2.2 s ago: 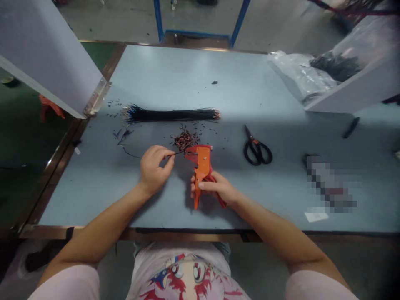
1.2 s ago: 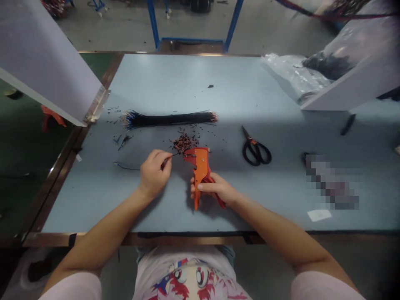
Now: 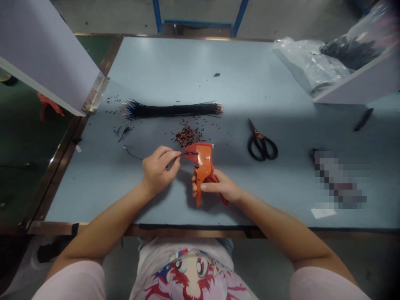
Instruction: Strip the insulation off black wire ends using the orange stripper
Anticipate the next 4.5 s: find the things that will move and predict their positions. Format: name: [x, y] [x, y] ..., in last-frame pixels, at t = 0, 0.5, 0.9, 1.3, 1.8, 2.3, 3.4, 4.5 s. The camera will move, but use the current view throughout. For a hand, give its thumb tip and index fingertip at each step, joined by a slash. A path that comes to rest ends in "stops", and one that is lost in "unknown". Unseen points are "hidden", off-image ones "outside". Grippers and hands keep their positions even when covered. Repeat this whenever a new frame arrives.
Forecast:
right hand: [200, 188]/[194, 181] [199, 191]/[194, 184] [199, 189]/[195, 184] [200, 186]/[198, 186] [198, 185]/[204, 191] [201, 178]/[209, 186] [203, 186]/[198, 184] [201, 184]/[199, 188]

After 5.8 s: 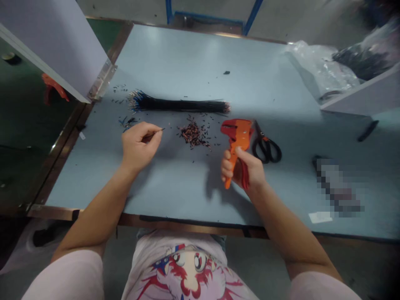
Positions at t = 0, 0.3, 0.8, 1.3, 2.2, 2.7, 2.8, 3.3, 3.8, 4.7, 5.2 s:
orange wire stripper: [240, 142] [213, 157] [210, 162] [211, 163] [212, 159] [224, 152] [241, 142] [211, 158] [213, 159] [213, 164] [212, 164]
single black wire: [146, 137] [164, 147] [174, 155] [176, 157] [175, 156] [162, 148] [150, 137] [166, 145] [175, 154] stops
left hand: [163, 134]/[165, 137] [178, 144]/[181, 143] [185, 151]/[188, 152] [186, 153]/[188, 155] [183, 154]/[183, 158] [171, 145]/[171, 150] [166, 138]/[167, 140] [179, 144]/[180, 143] [190, 154]/[190, 155] [199, 165]/[203, 165] [198, 166]/[204, 166]
right hand: [232, 151]/[226, 160] [210, 172]/[202, 174] [207, 177]/[200, 179] [206, 177]/[201, 182] [207, 170]/[209, 181] [221, 157]/[219, 167] [230, 149]/[226, 159] [209, 171]/[203, 174] [211, 176]/[202, 175] [212, 177]/[204, 179] [211, 176]/[206, 181]

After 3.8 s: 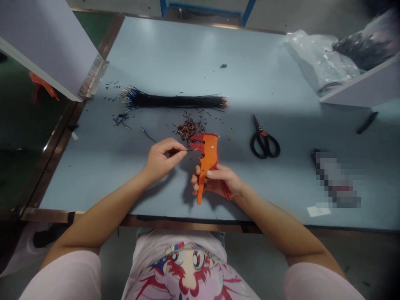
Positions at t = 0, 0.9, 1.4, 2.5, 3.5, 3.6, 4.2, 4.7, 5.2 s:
orange wire stripper: [209, 157] [210, 161] [208, 162] [209, 161] [221, 145] [222, 145] [212, 155] [207, 159] [208, 160]
single black wire: [170, 152] [169, 154] [169, 153] [168, 154] [158, 153] [161, 157] [168, 150] [172, 156] [172, 157]
left hand: [186, 152]/[186, 153] [195, 162]/[200, 163] [194, 164]/[200, 163] [197, 164]/[200, 163] [187, 161]/[192, 160] [190, 163]/[195, 163] [179, 145]/[182, 144] [184, 151]/[187, 149] [183, 151]/[186, 151]
right hand: [207, 174]/[199, 173] [208, 175]/[200, 177] [207, 173]/[203, 179] [204, 172]/[206, 183] [218, 150]/[210, 154] [218, 150]/[211, 153] [206, 173]/[200, 169] [201, 176]/[198, 175] [201, 175]/[200, 179]

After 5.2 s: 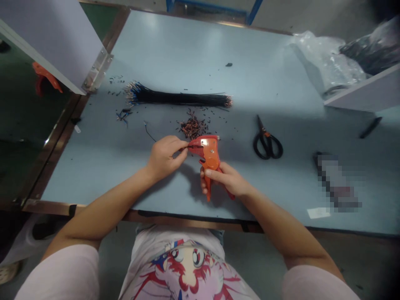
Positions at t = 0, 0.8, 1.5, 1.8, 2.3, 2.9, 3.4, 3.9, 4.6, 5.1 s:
orange wire stripper: [211, 158] [211, 159] [211, 160] [211, 160] [237, 141] [216, 154] [210, 158] [210, 158] [214, 159] [214, 161]
single black wire: [176, 153] [176, 153] [176, 153] [175, 153] [167, 145] [172, 148] [175, 154] stops
left hand: [187, 148]/[189, 148] [185, 149]/[186, 153] [184, 150]/[184, 154] [185, 151]/[185, 155] [177, 142]/[178, 146] [184, 145]/[187, 145] [187, 150]/[190, 147] [184, 148]/[185, 150] [184, 148]/[188, 149] [187, 150]/[188, 153]
right hand: [205, 172]/[202, 177] [206, 174]/[203, 179] [203, 172]/[207, 184] [204, 171]/[210, 184] [228, 148]/[226, 158] [209, 170]/[204, 170] [203, 175]/[200, 175] [204, 176]/[201, 175] [210, 176]/[203, 177] [208, 175]/[205, 181]

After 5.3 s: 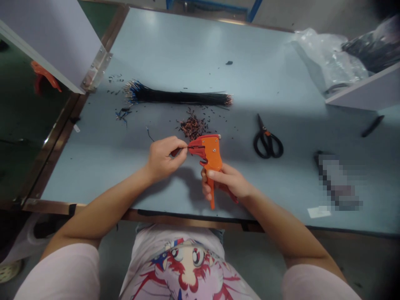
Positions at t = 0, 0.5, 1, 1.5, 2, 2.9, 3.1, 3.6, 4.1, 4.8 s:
orange wire stripper: [213, 160] [213, 156] [233, 142] [217, 150] [213, 153] [212, 157] [213, 157] [213, 158] [244, 137] [214, 155]
single black wire: [174, 152] [174, 152] [159, 140] [164, 143] [165, 140] [173, 150] [173, 150] [174, 152] [154, 138] [174, 151]
left hand: [185, 149]/[186, 153] [183, 148]/[185, 152] [170, 137]/[172, 141] [177, 138]/[181, 136] [177, 138]/[178, 139] [187, 148]/[188, 149] [187, 147]/[187, 149] [186, 150]/[185, 154] [170, 132]/[170, 134] [191, 149]/[192, 151]
right hand: [207, 173]/[206, 181] [208, 166]/[211, 178] [228, 146]/[223, 158] [211, 167]/[206, 165] [209, 167]/[202, 170] [208, 171]/[202, 178] [208, 171]/[202, 177] [208, 167]/[209, 180] [238, 140]/[231, 152] [209, 169]/[201, 169]

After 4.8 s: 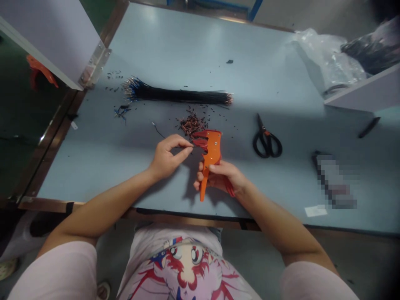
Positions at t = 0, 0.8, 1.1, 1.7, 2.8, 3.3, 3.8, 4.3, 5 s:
orange wire stripper: [213, 154] [214, 157] [215, 157] [212, 157] [218, 146] [209, 151] [219, 144] [213, 153] [212, 155]
single black wire: [174, 149] [175, 146] [175, 146] [174, 147] [155, 150] [171, 145] [169, 145] [169, 146] [172, 149]
left hand: [191, 148]/[192, 149] [200, 159]/[203, 159] [200, 161]/[204, 159] [199, 161]/[202, 160] [183, 153]/[185, 155] [180, 142]/[184, 141] [180, 140]/[184, 139] [181, 141]/[182, 142] [183, 144]/[184, 144]
right hand: [209, 167]/[200, 168] [212, 169]/[204, 175] [213, 167]/[207, 179] [210, 166]/[207, 180] [216, 152]/[210, 156] [210, 170]/[198, 165] [217, 156]/[208, 155] [207, 171]/[201, 167] [206, 169]/[201, 173]

